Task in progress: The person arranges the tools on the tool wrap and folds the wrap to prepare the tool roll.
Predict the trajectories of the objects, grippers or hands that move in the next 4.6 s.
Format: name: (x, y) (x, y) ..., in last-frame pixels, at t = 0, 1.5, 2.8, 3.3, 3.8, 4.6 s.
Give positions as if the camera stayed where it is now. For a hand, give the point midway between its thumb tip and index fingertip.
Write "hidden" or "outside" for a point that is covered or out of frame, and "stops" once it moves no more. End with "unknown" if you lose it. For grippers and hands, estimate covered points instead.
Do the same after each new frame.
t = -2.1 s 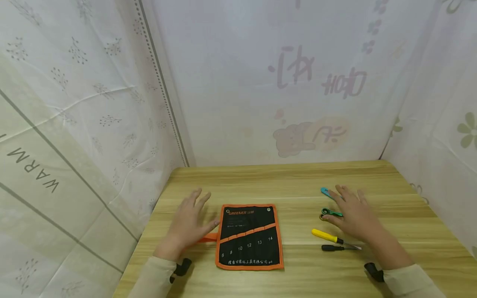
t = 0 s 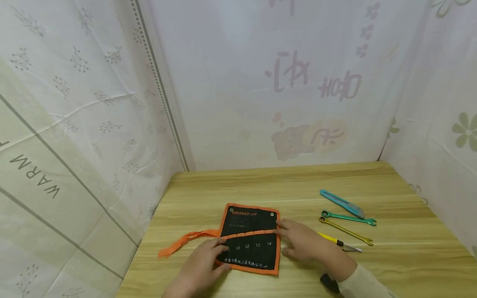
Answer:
left hand: (224, 259) (232, 250) (230, 248) unknown
right hand: (272, 243) (269, 227) (273, 253) (272, 256) (277, 242) (311, 214)

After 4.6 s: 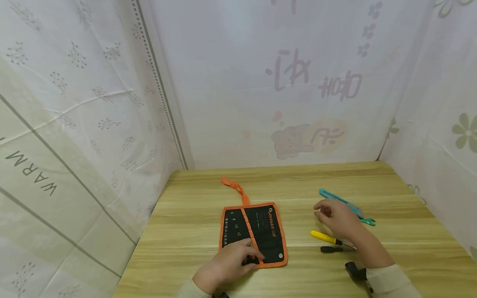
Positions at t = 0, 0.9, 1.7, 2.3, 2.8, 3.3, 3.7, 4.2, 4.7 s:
blue utility knife: (340, 199) (339, 201) (342, 202) (342, 202) (342, 201) (337, 198) (329, 201) (315, 208) (304, 218)
right hand: (311, 214) (333, 205) (341, 205) (344, 207) (344, 207) (339, 205) (330, 207) (316, 213) (305, 223)

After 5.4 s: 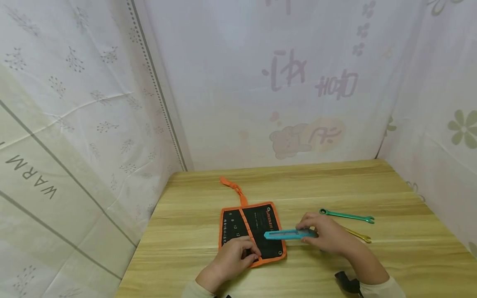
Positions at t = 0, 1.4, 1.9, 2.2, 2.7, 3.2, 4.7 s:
blue utility knife: (291, 234) (281, 252) (281, 252) (279, 253) (278, 253) (275, 253) (271, 256)
right hand: (293, 237) (278, 256) (279, 256) (287, 253) (289, 253) (283, 254) (268, 261)

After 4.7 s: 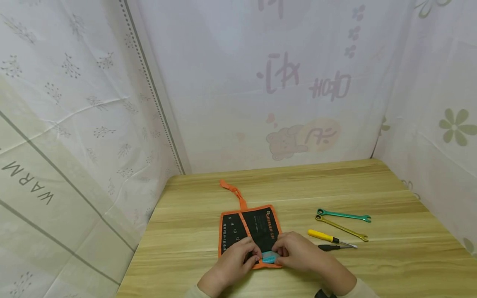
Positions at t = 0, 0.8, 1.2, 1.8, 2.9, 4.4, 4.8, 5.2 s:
left hand: (255, 261) (257, 262) (257, 262) (256, 262) (251, 256) (247, 255) stops
right hand: (266, 262) (264, 263) (264, 264) (264, 263) (269, 256) (318, 217) (334, 213) (347, 213)

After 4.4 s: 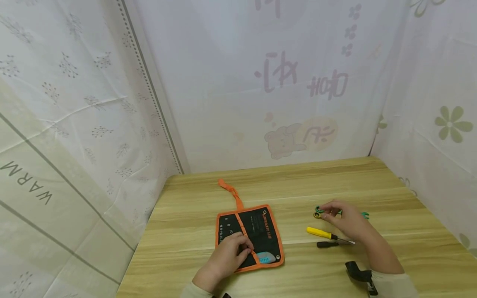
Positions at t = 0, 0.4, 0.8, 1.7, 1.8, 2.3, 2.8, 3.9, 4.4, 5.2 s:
green ratchet wrench: (341, 213) (341, 213) (341, 213) (341, 212) (342, 212) (342, 214) (343, 214) (343, 211) (338, 209) (313, 213)
right hand: (317, 214) (332, 210) (345, 210) (350, 216) (350, 216) (350, 221) (351, 221) (347, 216) (340, 212) (316, 217)

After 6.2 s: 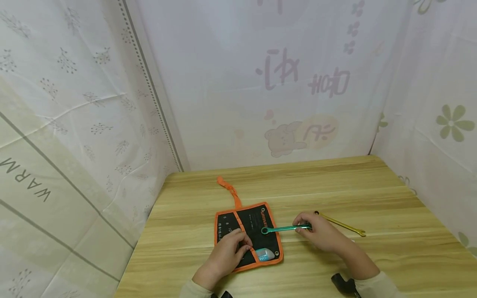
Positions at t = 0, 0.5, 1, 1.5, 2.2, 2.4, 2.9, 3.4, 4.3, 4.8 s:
green ratchet wrench: (286, 228) (281, 234) (276, 238) (272, 239) (268, 242) (270, 242) (270, 242) (268, 243) (263, 245) (262, 247)
right hand: (289, 230) (284, 235) (278, 240) (274, 240) (273, 243) (279, 243) (282, 243) (279, 243) (269, 246) (264, 248)

